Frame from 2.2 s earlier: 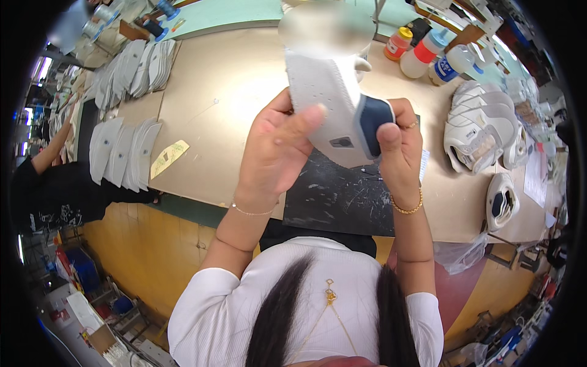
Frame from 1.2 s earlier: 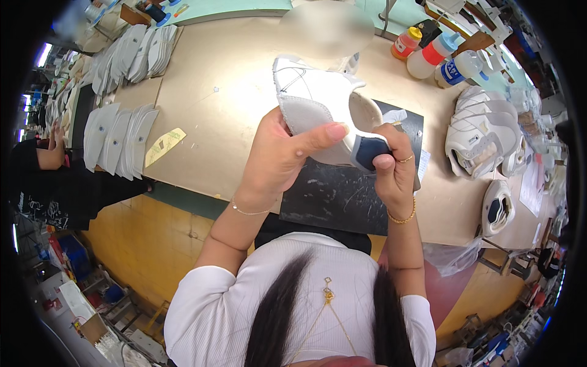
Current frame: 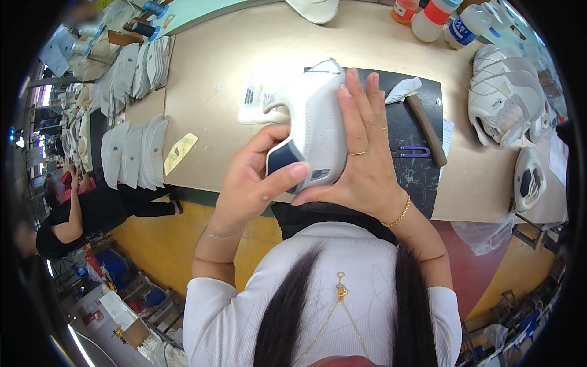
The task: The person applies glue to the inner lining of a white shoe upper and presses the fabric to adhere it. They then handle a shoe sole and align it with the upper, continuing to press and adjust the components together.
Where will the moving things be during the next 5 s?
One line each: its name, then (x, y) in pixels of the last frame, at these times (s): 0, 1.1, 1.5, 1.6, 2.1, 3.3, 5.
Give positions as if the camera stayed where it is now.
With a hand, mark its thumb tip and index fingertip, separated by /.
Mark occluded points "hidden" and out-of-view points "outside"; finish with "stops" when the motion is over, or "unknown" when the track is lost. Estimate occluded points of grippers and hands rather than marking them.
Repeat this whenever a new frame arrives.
white shoe upper with navy heel tab: (307, 119) (343, 108) (348, 121) (347, 121) (329, 127) (352, 96) (373, 109)
left hand: (304, 163)/(301, 131) (333, 198)/(330, 169) (342, 155)/(346, 137) (344, 156)/(347, 136) (332, 159)/(328, 132) (320, 143)/(323, 124) (298, 148)/(295, 143)
right hand: (299, 201)/(343, 86) (338, 177)/(344, 126) (353, 174)/(357, 144) (354, 173)/(359, 147) (355, 174)/(357, 165) (334, 142)/(334, 142) (297, 162)/(318, 152)

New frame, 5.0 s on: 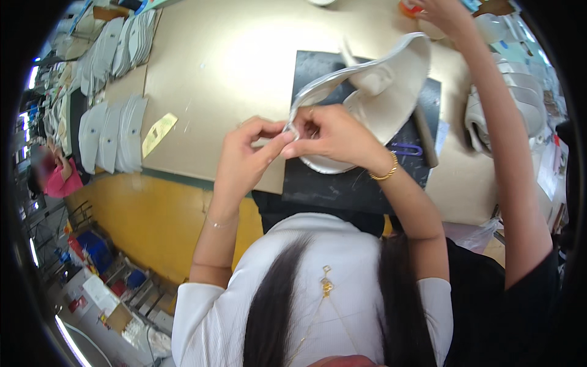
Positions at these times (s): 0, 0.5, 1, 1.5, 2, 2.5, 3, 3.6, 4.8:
white shoe upper with navy heel tab: (371, 99) (359, 86) (350, 90) (347, 96) (364, 117) (371, 85) (309, 68) (317, 65) (326, 105)
left hand: (285, 133)/(282, 127) (286, 132)/(275, 127) (288, 136)/(278, 132) (279, 147)/(276, 134) (323, 117)/(347, 128) (349, 89)/(360, 73) (313, 81)/(300, 56) (336, 141)/(324, 114) (322, 136)/(348, 136)
right hand: (284, 150)/(306, 139) (284, 138)/(300, 147) (286, 136)/(304, 146) (293, 139)/(307, 146) (366, 132)/(364, 147) (352, 172)/(361, 133) (329, 145)/(342, 126) (358, 97)/(386, 65) (382, 171)/(391, 133)

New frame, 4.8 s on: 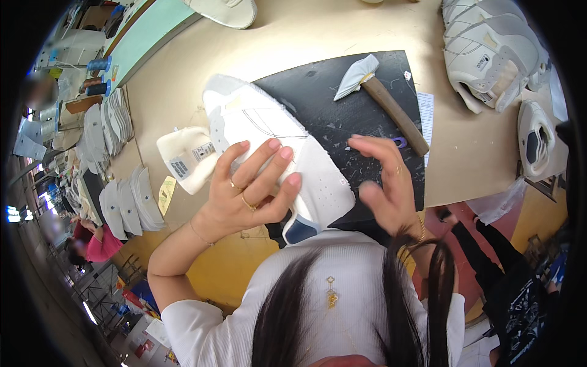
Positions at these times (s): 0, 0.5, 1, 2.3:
left hand: (281, 175)/(297, 173) (286, 182)/(291, 177) (274, 177)/(284, 177) (263, 177)/(256, 108)
right hand: (347, 195)/(350, 147) (312, 160)/(301, 165) (296, 204)/(294, 180) (318, 191)/(333, 67)

